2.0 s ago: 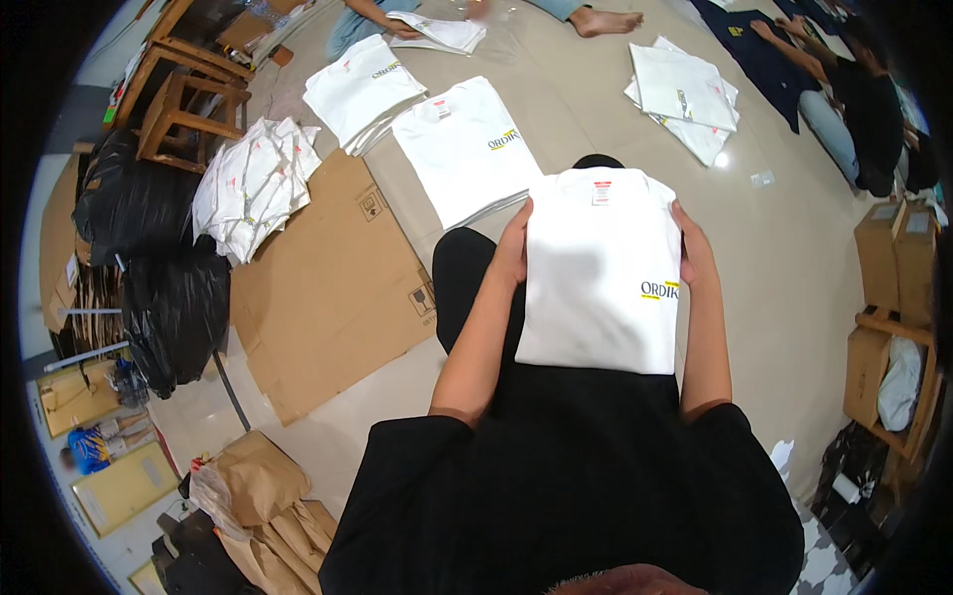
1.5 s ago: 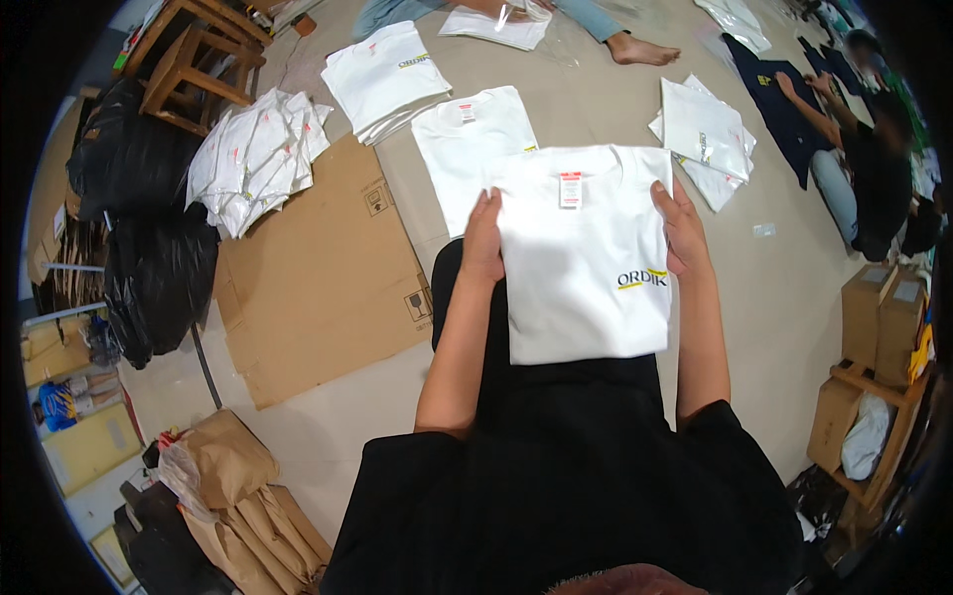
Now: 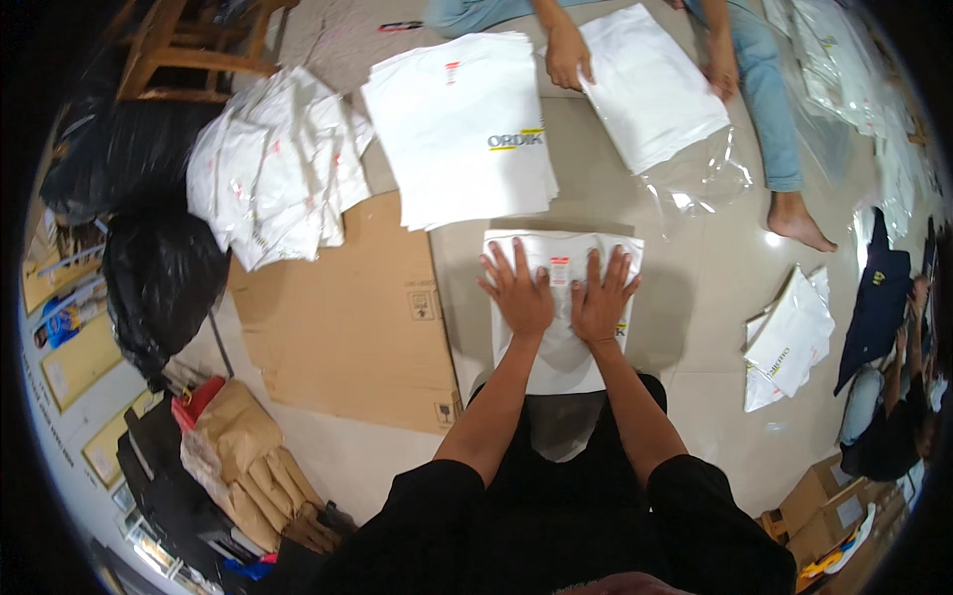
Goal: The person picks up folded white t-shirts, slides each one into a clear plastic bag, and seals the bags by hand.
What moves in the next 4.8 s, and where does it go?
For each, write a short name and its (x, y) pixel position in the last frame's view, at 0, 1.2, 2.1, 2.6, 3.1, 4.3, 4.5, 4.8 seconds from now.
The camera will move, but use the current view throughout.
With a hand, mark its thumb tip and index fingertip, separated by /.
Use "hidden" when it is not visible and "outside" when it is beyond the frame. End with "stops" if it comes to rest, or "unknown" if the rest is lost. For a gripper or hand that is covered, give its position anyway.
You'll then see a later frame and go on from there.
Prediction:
stack of clear plastic bags: hidden (871, 230) (871, 230) (871, 230) (881, 218) (434, 342) (418, 314) (415, 315)
left hand: (543, 267)/(516, 240) (593, 259)/(594, 226) (594, 261)/(588, 228) (595, 261)/(588, 229) (598, 260)/(595, 229) (397, 404)/(392, 389) (403, 376)/(394, 369) (404, 388)/(381, 389)
right hand: (578, 283)/(597, 251) (752, 257)/(769, 249) (831, 164)/(836, 176) (842, 160)/(846, 164) (897, 176)/(906, 182) (475, 372)/(495, 336) (514, 386)/(534, 355) (579, 373)/(596, 351)

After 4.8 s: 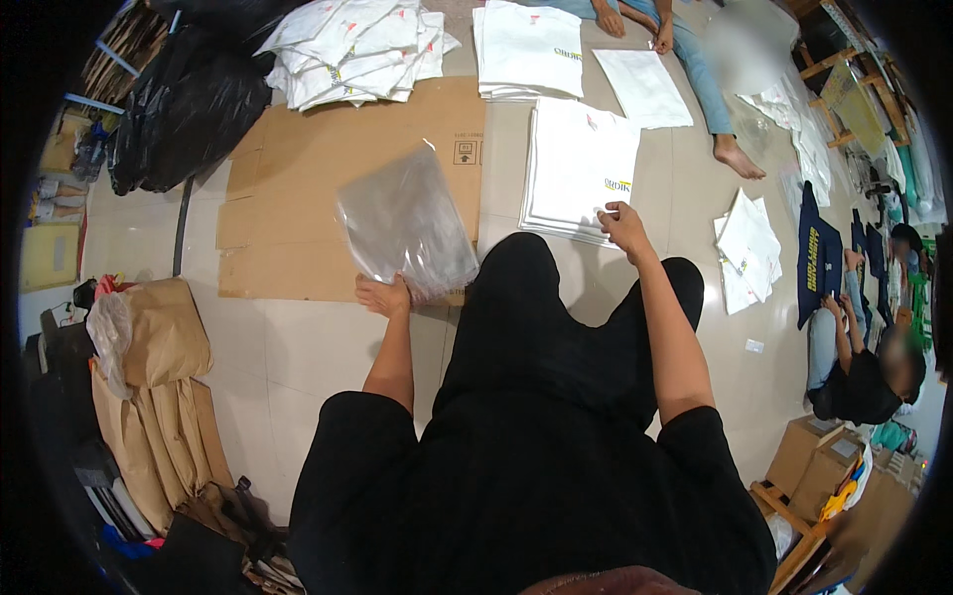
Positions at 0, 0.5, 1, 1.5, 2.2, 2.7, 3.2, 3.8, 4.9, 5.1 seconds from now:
folded white ORDIK t-shirt: (584, 167) (584, 167) (584, 167) (575, 174) (574, 173) (575, 167) (629, 137) (722, 318) (611, 354) (609, 358)
stack of clear plastic bags: (407, 223) (387, 237) stops
left hand: (390, 275)/(362, 273) (525, 208)/(515, 209) (540, 212)/(531, 221) (531, 146)/(531, 165) (539, 120)/(533, 130) (550, 119)/(543, 121) (660, 154)/(651, 142) (766, 267)/(764, 219) (575, 291)/(562, 289) (575, 287)/(567, 284)
right hand: (595, 213)/(603, 207) (612, 222)/(622, 230) (618, 232)/(620, 234) (615, 196)/(615, 213) (617, 161)/(625, 171) (621, 152)/(621, 152) (656, 162)/(648, 144) (704, 321)/(723, 266) (683, 360)/(677, 366) (687, 357)/(695, 355)

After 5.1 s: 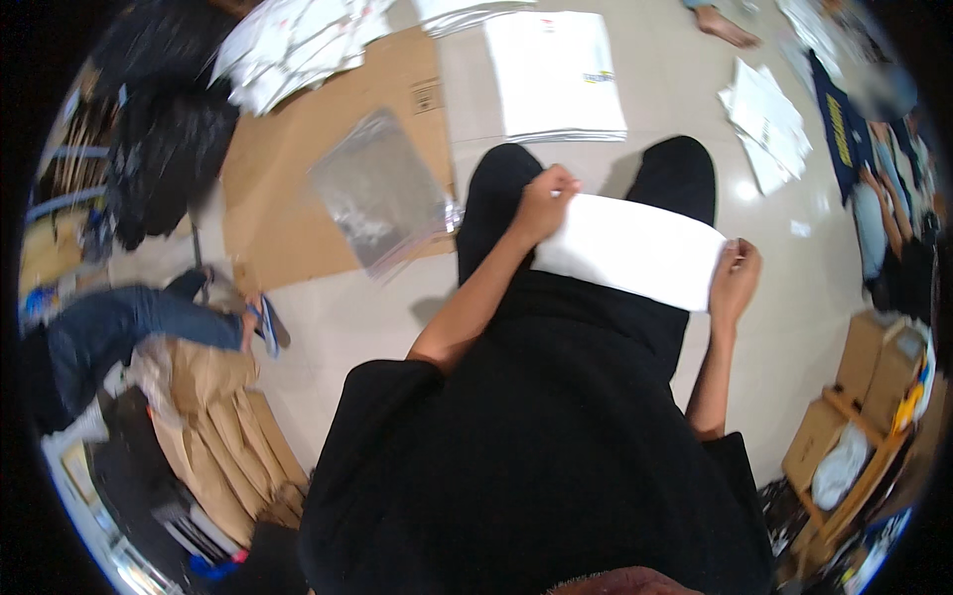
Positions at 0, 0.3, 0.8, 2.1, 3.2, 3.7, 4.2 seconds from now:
folded white ORDIK t-shirt: (630, 250) (627, 250) (649, 234) (752, 289) (714, 289) (752, 326) (705, 286)
single clear plastic bag: hidden hidden (385, 191) (404, 202) (629, 153) (657, 117) (651, 184)
left hand: (577, 184)/(569, 183) (585, 176)/(581, 167) (421, 234)/(411, 223) (397, 200)/(397, 199) (669, 283)/(697, 273) (745, 157)/(797, 158) (621, 284)/(649, 302)
right hand: (725, 239)/(735, 237) (613, 233)/(599, 208) (668, 217)/(653, 187) (788, 289)/(780, 254) (752, 287)/(743, 245) (786, 342)/(781, 291) (733, 268)/(722, 244)

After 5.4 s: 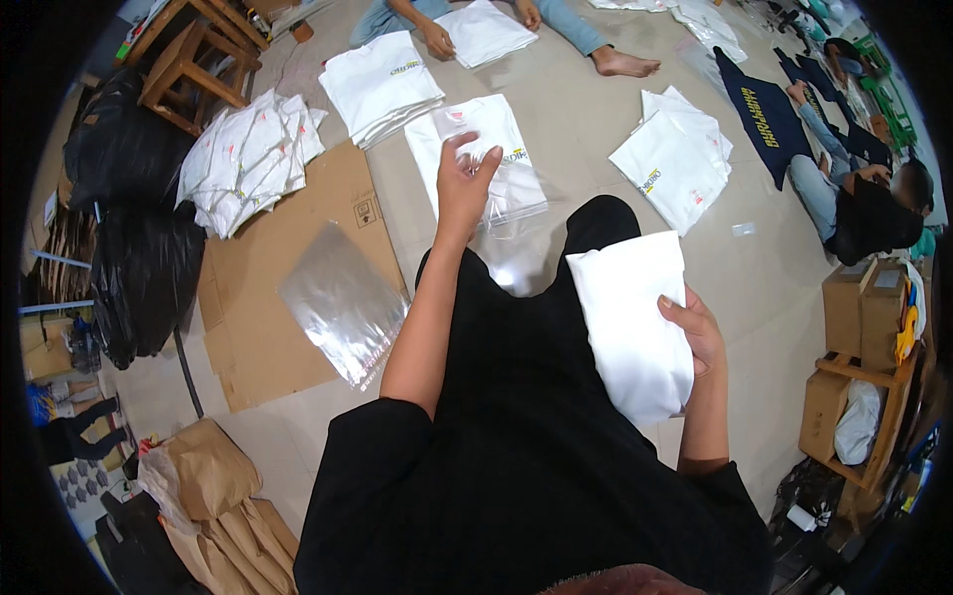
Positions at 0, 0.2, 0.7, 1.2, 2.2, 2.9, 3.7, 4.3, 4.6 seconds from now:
folded white ORDIK t-shirt: (636, 323) (641, 306) (649, 318) (657, 334) (658, 329) (643, 311) (621, 306) (612, 253) (619, 258)
single clear plastic bag: (499, 186) (535, 117) (559, 256) (597, 247) (587, 242) (646, 246) (635, 268) (619, 254) (610, 273)
left hand: (500, 153)/(486, 146) (584, 173)/(589, 168) (578, 220)/(591, 197) (641, 276)/(653, 247) (660, 280)/(671, 246) (624, 253)/(574, 215) (607, 289)/(605, 282) (574, 299)/(586, 306) (582, 326)/(586, 327)
right hand: (660, 300)/(646, 274) (674, 289)/(655, 252) (675, 283)/(666, 254) (684, 321)/(669, 288) (674, 291)/(664, 268) (670, 271)/(657, 254) (654, 268)/(639, 256) (651, 271)/(655, 264) (657, 300)/(659, 289)

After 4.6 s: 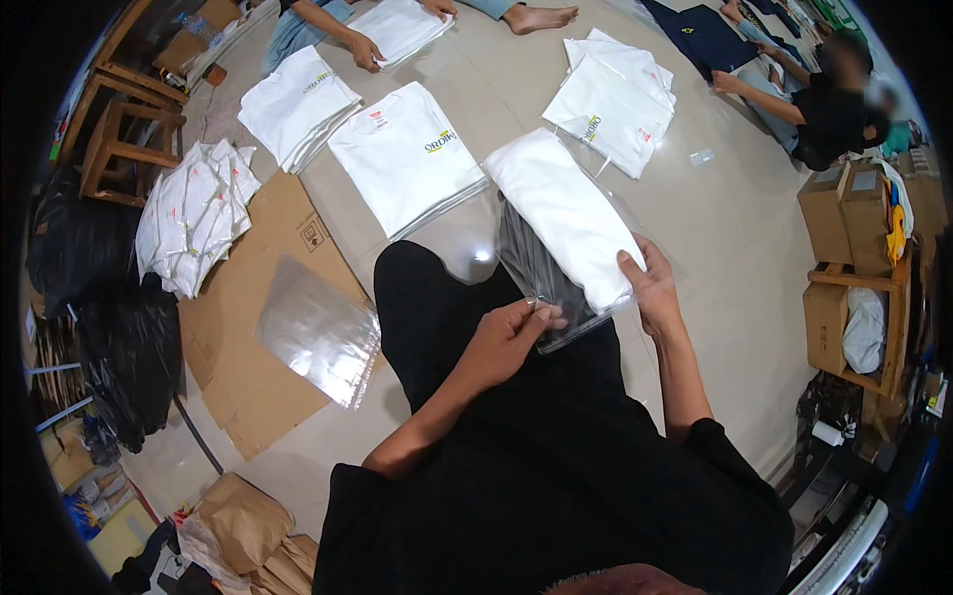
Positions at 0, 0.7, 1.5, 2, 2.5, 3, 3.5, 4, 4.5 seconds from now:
folded white ORDIK t-shirt: (566, 219) (588, 222) (588, 241) (576, 253) (571, 256) (572, 255) (559, 253) (555, 258) (551, 259)
single clear plastic bag: (558, 238) (580, 226) (571, 260) (568, 256) (570, 260) (569, 259) (555, 256) (555, 261) (550, 261)
left hand: (538, 301)/(546, 299) (536, 183)/(501, 161) (468, 234)/(521, 204) (481, 237)/(525, 208) (513, 255)/(547, 231) (458, 221)/(493, 195) (454, 222)/(492, 199) (457, 226)/(482, 214) (461, 230)/(449, 219)
right hand: (615, 255)/(618, 241) (646, 279)/(653, 268) (611, 332)/(593, 330) (558, 248)/(575, 211) (527, 261)/(521, 219) (518, 247)/(521, 203) (492, 250)/(481, 211) (486, 267)/(471, 231) (607, 319)/(627, 293)

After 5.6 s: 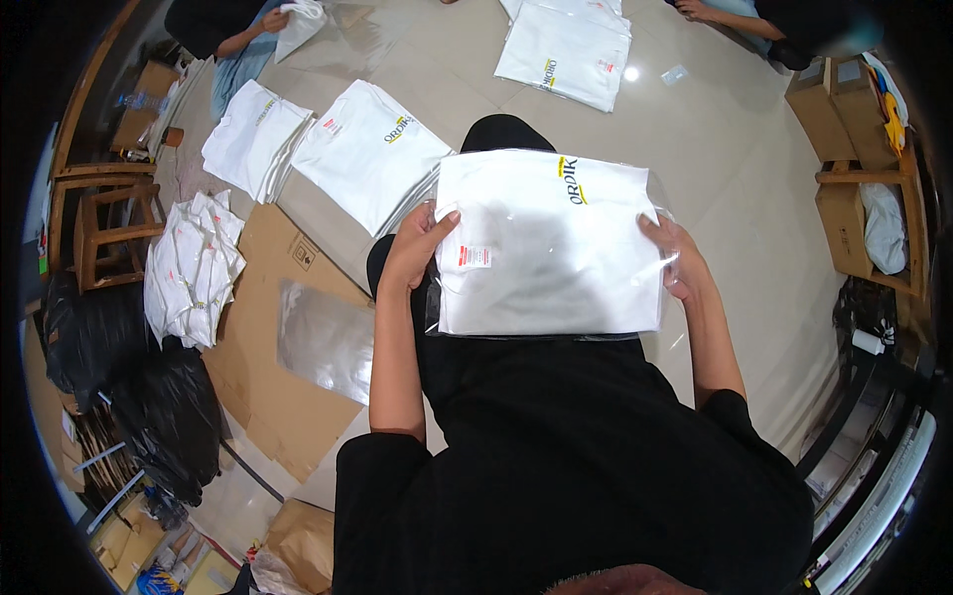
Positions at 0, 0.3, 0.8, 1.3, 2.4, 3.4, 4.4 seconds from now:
folded white ORDIK t-shirt: (548, 244) (553, 241) (564, 236) (470, 33) (531, 205) (532, 218) (531, 215)
single clear plastic bag: (548, 244) (553, 241) (564, 236) (470, 33) (531, 205) (532, 218) (531, 215)
left hand: (457, 210)/(460, 207) (455, 210)/(425, 194) (619, 166)/(608, 163) (360, 10)/outside (424, 122)/(429, 138) (453, 232)/(469, 253) (425, 140)/(437, 145)
right hand: (638, 224)/(633, 210) (647, 223)/(640, 196) (660, 229)/(645, 193) (728, 112)/(739, 78) (586, 73)/(592, 88) (624, 197)/(609, 218) (576, 91)/(570, 94)

